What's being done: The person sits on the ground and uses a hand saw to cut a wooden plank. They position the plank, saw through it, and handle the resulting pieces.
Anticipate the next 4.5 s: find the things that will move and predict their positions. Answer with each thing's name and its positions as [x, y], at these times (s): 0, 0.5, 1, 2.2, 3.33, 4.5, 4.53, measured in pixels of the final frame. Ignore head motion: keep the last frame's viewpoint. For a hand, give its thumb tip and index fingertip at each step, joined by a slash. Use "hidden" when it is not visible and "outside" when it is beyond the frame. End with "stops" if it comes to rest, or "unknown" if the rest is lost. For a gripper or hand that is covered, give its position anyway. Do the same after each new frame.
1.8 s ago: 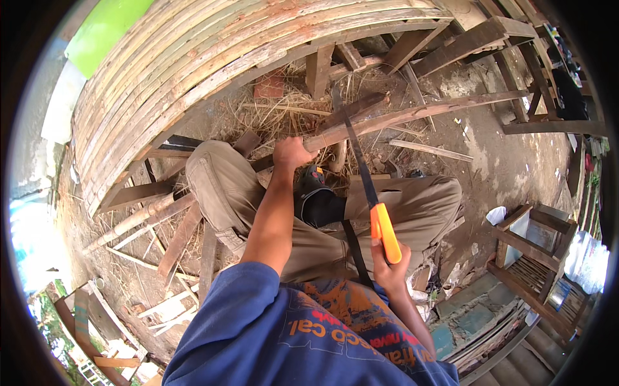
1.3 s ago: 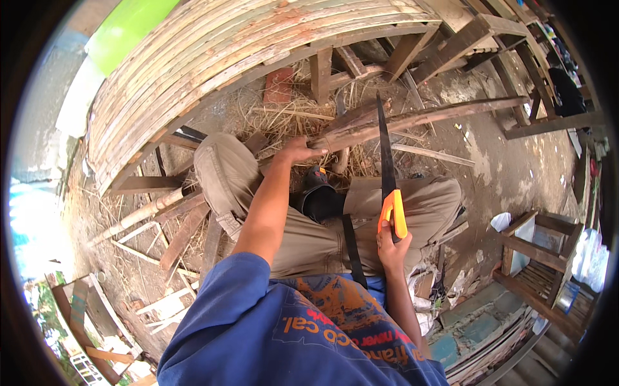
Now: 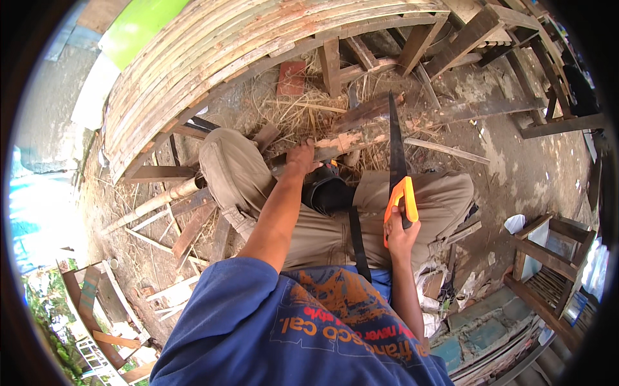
hand saw with orange handle: [399, 174] [397, 174] [363, 184] [353, 172] [348, 147] [346, 152] [346, 152]
long wooden plank: [387, 128] [385, 129] [384, 133] [383, 138] [384, 138] [379, 139] [379, 138]
left hand: [320, 167]/[307, 140] [324, 165]/[308, 140] [312, 133]/[304, 149] [309, 146]/[306, 158] [312, 143]/[309, 156] [307, 141]/[301, 154] [307, 140]/[301, 153]
right hand: [394, 206]/[393, 215] [392, 208]/[392, 216] [363, 213]/[369, 225] [351, 205]/[357, 215] [351, 182]/[358, 196] [348, 185]/[355, 182] [348, 184]/[354, 180]

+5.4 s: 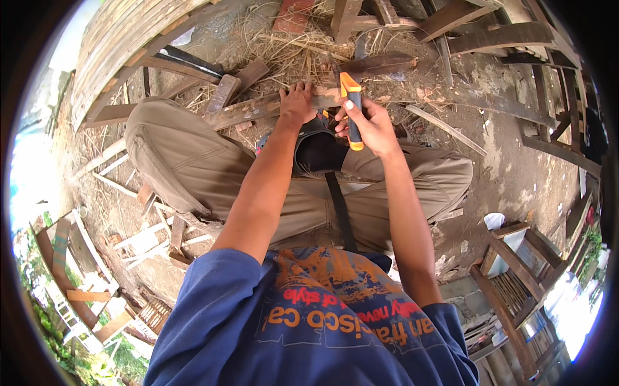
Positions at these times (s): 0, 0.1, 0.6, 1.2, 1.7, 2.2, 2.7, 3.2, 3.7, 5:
hand saw with orange handle: [346, 87] [349, 87] [346, 94] [340, 93] [335, 104] [333, 88] [332, 72] [331, 76] [355, 130] [343, 91]
long wooden plank: [375, 93] [378, 92] [388, 90] [396, 87] [394, 95] [378, 74] [382, 67] [380, 64] [370, 68] [376, 64]
left hand: [313, 111]/[310, 86] [316, 112]/[312, 84] [326, 97]/[323, 76] [308, 108]/[308, 75] [320, 111]/[308, 78] [313, 98]/[300, 68] [311, 89]/[293, 59] [313, 87]/[293, 61] [317, 90]/[299, 68] [306, 88]/[296, 65]
right hand: [348, 102]/[341, 104] [350, 103]/[342, 104] [345, 122]/[351, 120] [327, 111]/[338, 115] [328, 114]/[337, 123] [327, 102]/[337, 110] [326, 91]/[333, 98] [325, 89]/[330, 93] [355, 160]/[359, 172] [342, 115]/[347, 121]

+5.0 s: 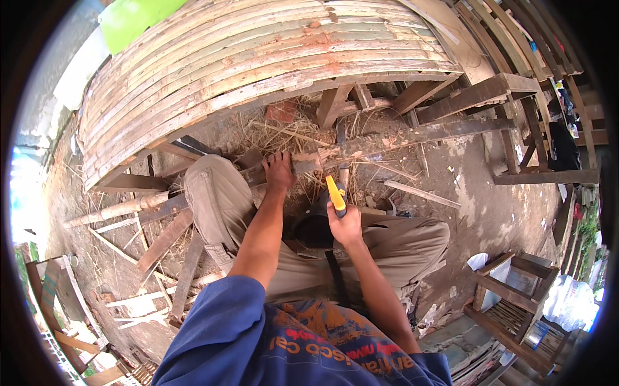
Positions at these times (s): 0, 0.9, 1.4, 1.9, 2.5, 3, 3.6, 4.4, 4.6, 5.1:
hand saw with orange handle: [330, 181] [335, 201] [320, 150] [339, 199] [344, 215] [348, 228] [335, 195] [345, 215] [328, 151] [334, 189]
right hand: [331, 203]/[335, 207] [337, 229]/[340, 231] [319, 169]/[326, 177] [346, 231]/[350, 238] [350, 247]/[353, 254] [355, 267]/[358, 276] [335, 224]/[339, 227] [349, 250]/[350, 255] [326, 174]/[330, 186] [339, 219]/[342, 227]

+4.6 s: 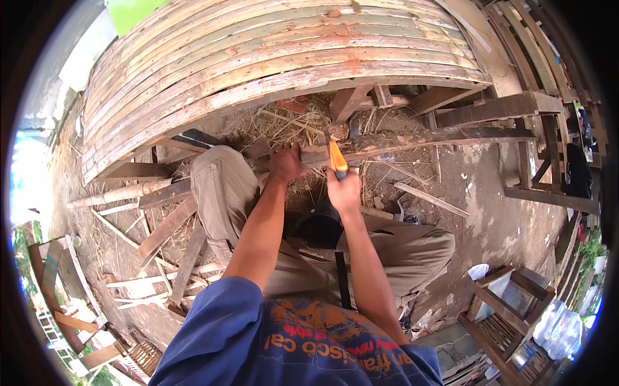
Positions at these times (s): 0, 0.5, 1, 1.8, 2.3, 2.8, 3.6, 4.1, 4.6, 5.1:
hand saw with orange handle: [335, 151] [338, 193] [352, 238] [332, 159] [345, 213] [350, 235] [338, 182] [348, 222] [347, 222] [336, 181]
right hand: [331, 176]/[335, 187] [342, 224]/[345, 232] [355, 276]/[357, 284] [330, 183]/[335, 188] [345, 244]/[347, 251] [351, 271]/[354, 274] [341, 216]/[345, 226] [350, 259]/[352, 265] [351, 258]/[352, 264] [333, 210]/[339, 219]

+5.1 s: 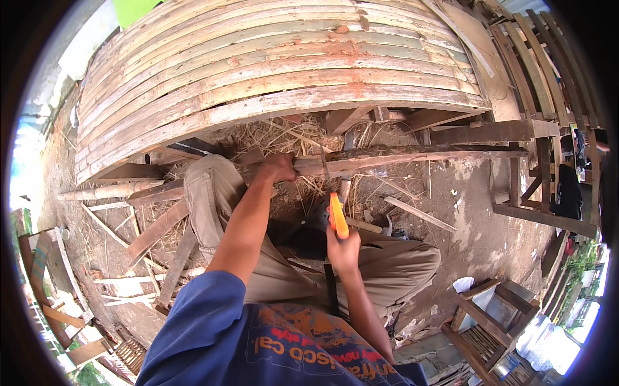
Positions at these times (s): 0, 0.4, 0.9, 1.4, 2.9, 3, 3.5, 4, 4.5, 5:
hand saw with orange handle: [334, 196] [335, 170] [340, 211] [346, 233] [333, 166] [332, 185] [328, 158] [331, 175] [330, 177] [340, 212]
left hand: [293, 179]/[291, 163] [296, 177]/[294, 163] [295, 177]/[293, 160] [298, 178]/[294, 163] [299, 177]/[296, 158] [295, 177]/[293, 163] [295, 170]/[294, 157] [304, 181]/[296, 169] [307, 160]/[292, 171] [303, 168]/[290, 179]
right hand: [328, 225]/[333, 233] [331, 198]/[334, 210] [341, 245]/[342, 254] [350, 275]/[351, 286] [327, 191]/[332, 201] [329, 217]/[334, 225] [324, 182]/[326, 186] [326, 196]/[329, 200] [324, 200]/[327, 209] [340, 251]/[344, 259]

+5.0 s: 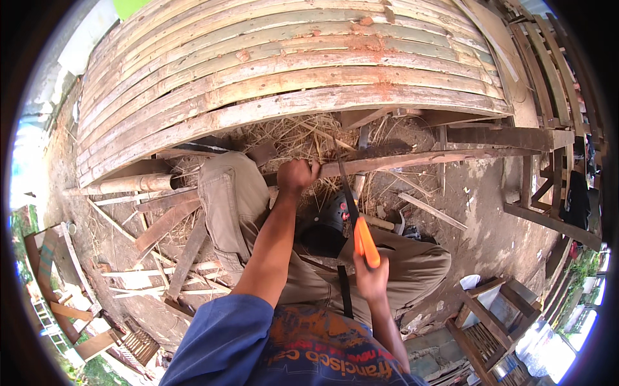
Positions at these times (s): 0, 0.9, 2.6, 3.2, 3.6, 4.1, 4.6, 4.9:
hand saw with orange handle: [355, 212] [346, 170] [357, 242] [376, 250] [356, 238] [354, 230] [355, 245] [351, 175]
left hand: [316, 162]/[302, 173] [282, 175]/[267, 163] [319, 158]/[305, 164] [317, 147]/[303, 150] [318, 147]/[303, 150] [318, 149]/[304, 154] stops
right hand: [355, 252]/[358, 259] [338, 192]/[338, 196] [355, 281]/[357, 289] [367, 298]/[368, 308] [351, 280]/[354, 288] [349, 270]/[353, 278] [352, 286]/[355, 293] [343, 205]/[346, 215]

